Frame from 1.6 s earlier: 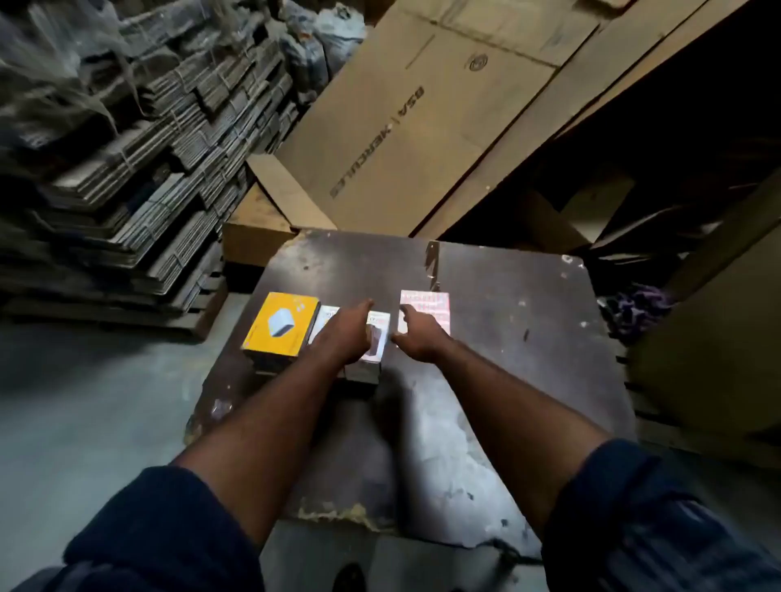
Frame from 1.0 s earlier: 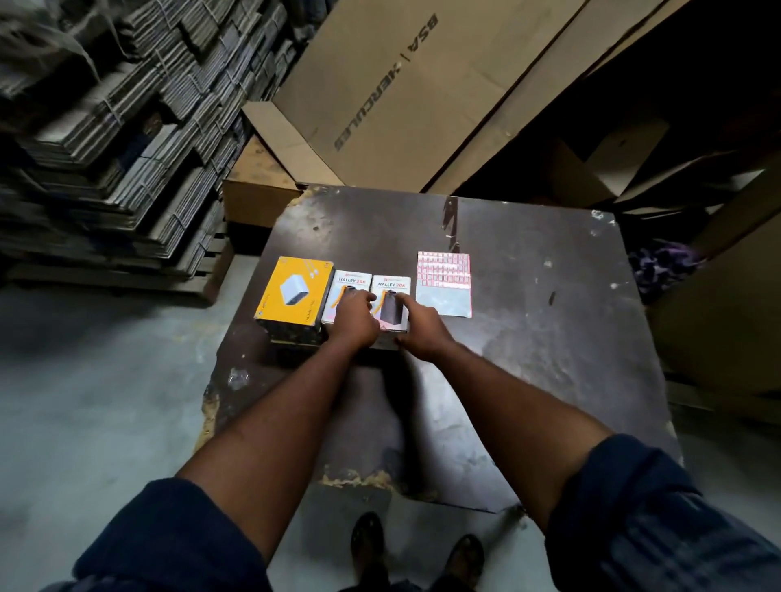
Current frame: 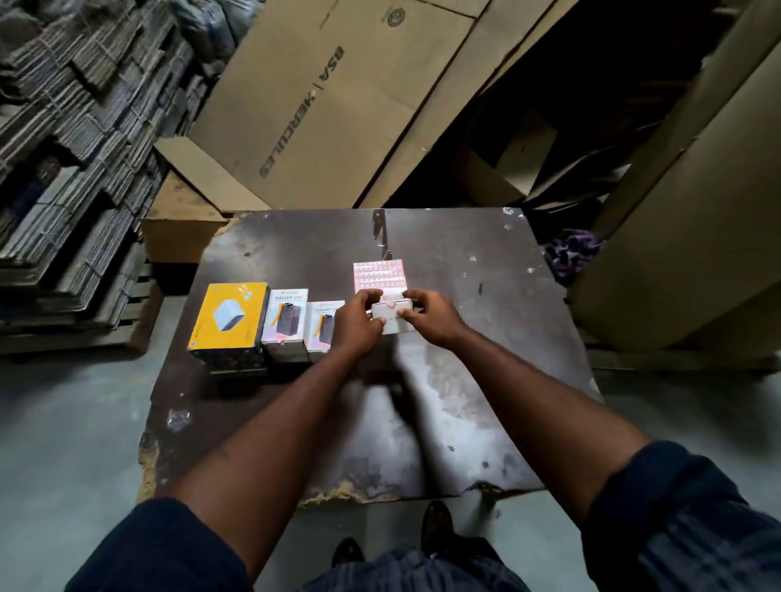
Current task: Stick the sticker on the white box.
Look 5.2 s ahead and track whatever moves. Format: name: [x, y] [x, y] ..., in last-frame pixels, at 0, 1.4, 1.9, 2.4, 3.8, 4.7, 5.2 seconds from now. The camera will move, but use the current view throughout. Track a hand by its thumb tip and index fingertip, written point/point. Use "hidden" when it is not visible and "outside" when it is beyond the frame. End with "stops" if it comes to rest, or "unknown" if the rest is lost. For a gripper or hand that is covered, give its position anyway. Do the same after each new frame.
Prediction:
white Halley power bank box: [390, 312] [430, 323] [431, 327] [436, 329] [434, 252] [441, 248] [455, 253]
left hand: [378, 322]/[378, 296] [418, 324]/[407, 304] [416, 330]/[408, 311] [432, 325]/[434, 314] [426, 256]/[423, 242] [439, 253]/[434, 242] [453, 259]/[447, 248]
right hand: [400, 313]/[403, 298] [425, 307]/[427, 309] [425, 310]/[427, 311] [435, 314]/[434, 316] [439, 245]/[433, 245] [447, 246]/[446, 241] [460, 251]/[464, 244]

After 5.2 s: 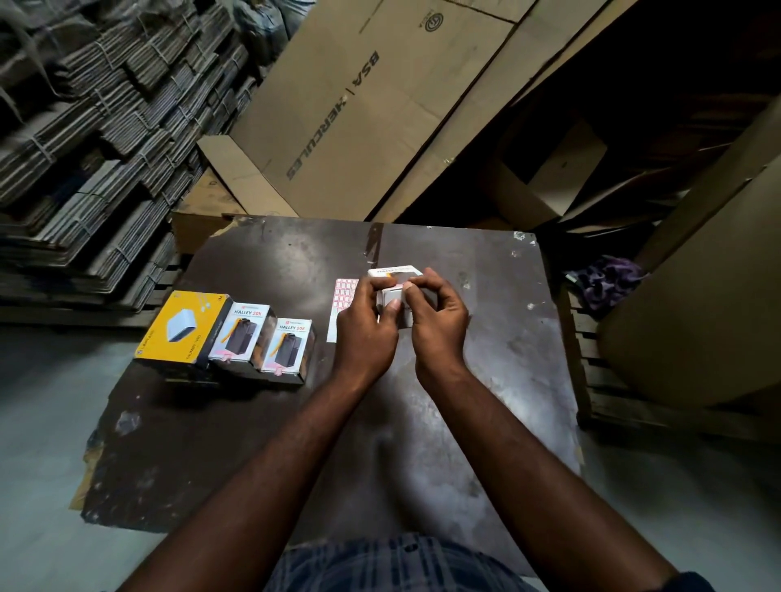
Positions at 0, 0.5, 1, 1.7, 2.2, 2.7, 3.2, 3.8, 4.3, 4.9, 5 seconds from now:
white Halley power bank box: [395, 293] [398, 303] [364, 312] [305, 314] [319, 291] [340, 291] [342, 304] [336, 320] [327, 328] [328, 334] [329, 336]
left hand: [394, 299]/[391, 284] [402, 328]/[402, 307] [360, 333]/[359, 313] [291, 322]/[288, 302] [283, 283]/[298, 281] [334, 311]/[313, 272] [346, 324]/[317, 268] [326, 297]/[338, 282] [336, 316]/[315, 275] [340, 320]/[322, 282] [341, 323]/[322, 286]
right hand: [407, 289]/[409, 283] [415, 298]/[425, 286] [388, 298]/[399, 298] [308, 313]/[314, 296] [323, 310]/[331, 286] [342, 299]/[363, 267] [326, 288]/[361, 285] [340, 300]/[331, 288] [335, 287]/[334, 276] [344, 291]/[346, 286] [346, 295]/[347, 290]

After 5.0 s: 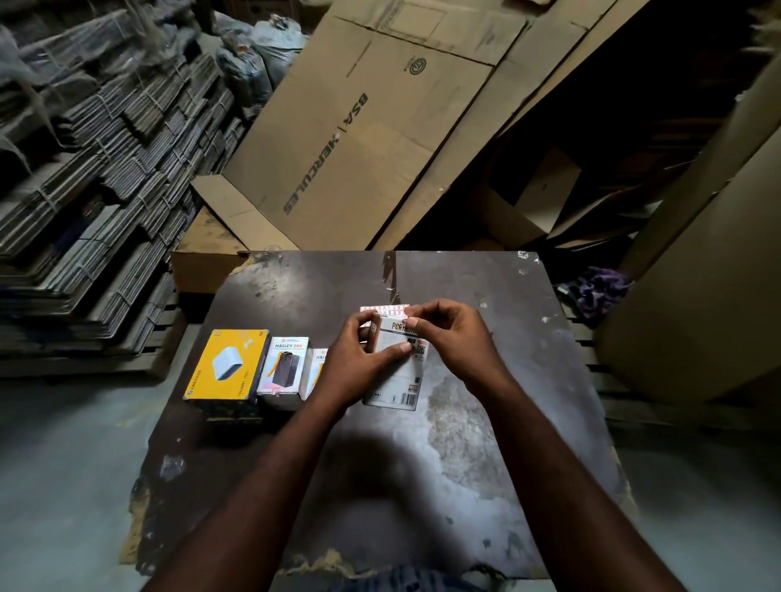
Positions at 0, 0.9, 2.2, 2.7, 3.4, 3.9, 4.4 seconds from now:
left hand: [412, 348]/[379, 315] [406, 355]/[384, 315] [410, 358]/[392, 312] [410, 350]/[390, 300] [421, 356]/[399, 306] stops
right hand: [410, 321]/[410, 317] [409, 322]/[408, 325] [409, 337]/[411, 329] [398, 331]/[406, 305] [422, 326]/[416, 312] [424, 306]/[409, 318] [412, 338]/[410, 321]

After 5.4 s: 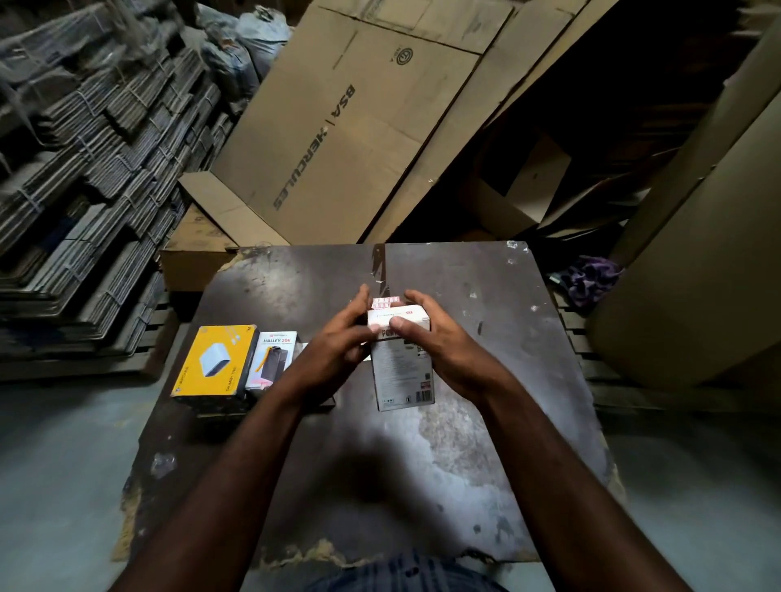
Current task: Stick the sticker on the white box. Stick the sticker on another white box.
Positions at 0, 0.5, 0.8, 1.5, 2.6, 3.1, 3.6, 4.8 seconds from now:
white Halley power bank box: [402, 356] [391, 354] [407, 342] [438, 354] [494, 345] [498, 345] [501, 341] [486, 349]
white Halley power bank box: [301, 353] [301, 353] [301, 353] [301, 353] [301, 353] [301, 353] [301, 353] [333, 376]
left hand: [375, 325]/[365, 289] [369, 322]/[358, 285] [387, 331]/[393, 312] [432, 348]/[426, 347] [482, 355]/[482, 350] [483, 367]/[476, 360] [445, 366]/[440, 361] [311, 404]/[314, 390]
right hand: [389, 322]/[403, 294] [385, 351]/[394, 297] [420, 313]/[426, 294] [447, 331]/[432, 334] [495, 361]/[483, 348] [508, 355]/[509, 347] [487, 344]/[494, 331] [349, 414]/[340, 389]

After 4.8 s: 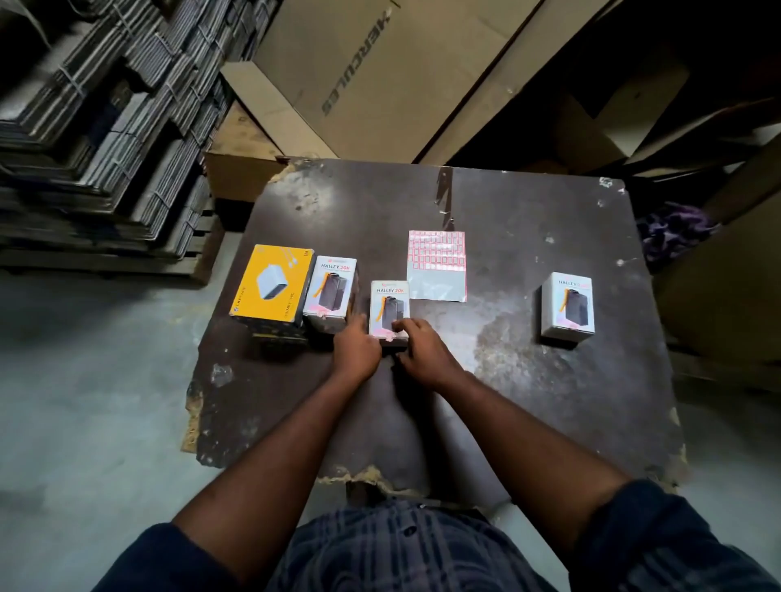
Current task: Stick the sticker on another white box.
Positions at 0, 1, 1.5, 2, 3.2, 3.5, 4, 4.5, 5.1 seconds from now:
white Halley power bank box: [389, 312] [414, 258] [414, 241] [413, 235] [415, 229] [413, 242] [422, 253] [417, 271] [432, 321]
small pink sticker: hidden hidden [421, 270] [420, 259] [430, 255] [449, 268] [470, 288] [474, 345] [481, 345]
left hand: [369, 341]/[371, 326] [410, 266]/[385, 261] [413, 254]/[383, 244] [409, 245]/[380, 234] [410, 235]/[382, 228] [408, 244]/[381, 238] [416, 255]/[390, 247] [412, 275]/[387, 267] [429, 324]/[404, 311]
right hand: [405, 354]/[396, 327] [420, 302]/[428, 275] [441, 267]/[434, 262] [435, 260]/[434, 263] [438, 261]/[443, 254] [453, 268]/[455, 265] [476, 290]/[470, 287] [478, 352]/[482, 330] [485, 357]/[478, 346]

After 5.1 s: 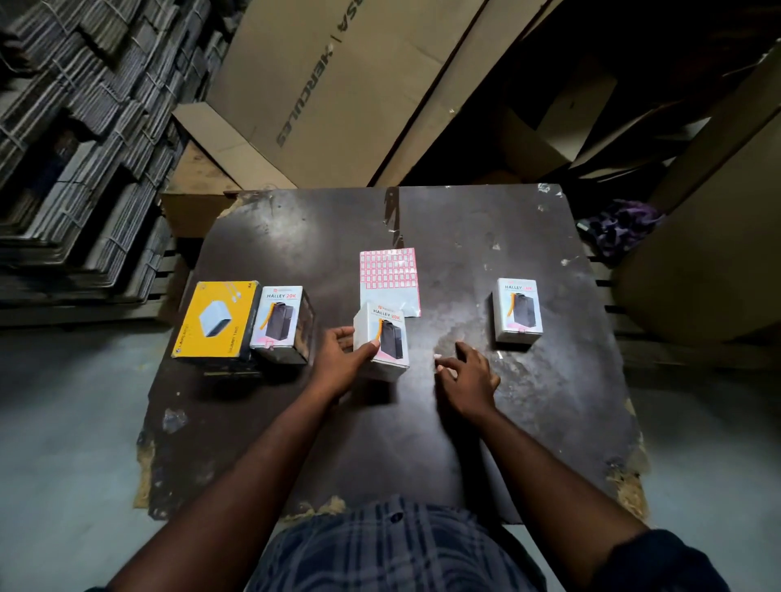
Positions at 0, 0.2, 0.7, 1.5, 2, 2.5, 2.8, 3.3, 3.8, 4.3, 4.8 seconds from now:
white Halley power bank box: [382, 339] [381, 337] [370, 350] stops
sheet of pink stickers: [389, 282] [389, 282] [389, 282] [389, 282] [389, 282] [389, 282] [389, 282] [389, 282] [389, 279] [391, 268] [357, 258]
left hand: [376, 344]/[353, 333] [375, 341]/[353, 330] [363, 356]/[343, 345] [354, 372]/[336, 358] [353, 370]/[338, 356] [352, 365]/[337, 352] [347, 356]/[335, 344] [359, 311]/[350, 301] [367, 294]/[366, 297] [370, 284]/[376, 275] [358, 257]/[361, 261]
right hand: [442, 370]/[435, 359] [442, 373]/[439, 362] [438, 365]/[450, 354] [427, 347]/[446, 328] [437, 353]/[442, 357] [434, 356]/[449, 353] [441, 340]/[442, 350] [424, 312]/[425, 308] [389, 303]/[392, 285] [376, 281]/[383, 272] [361, 269]/[365, 258]

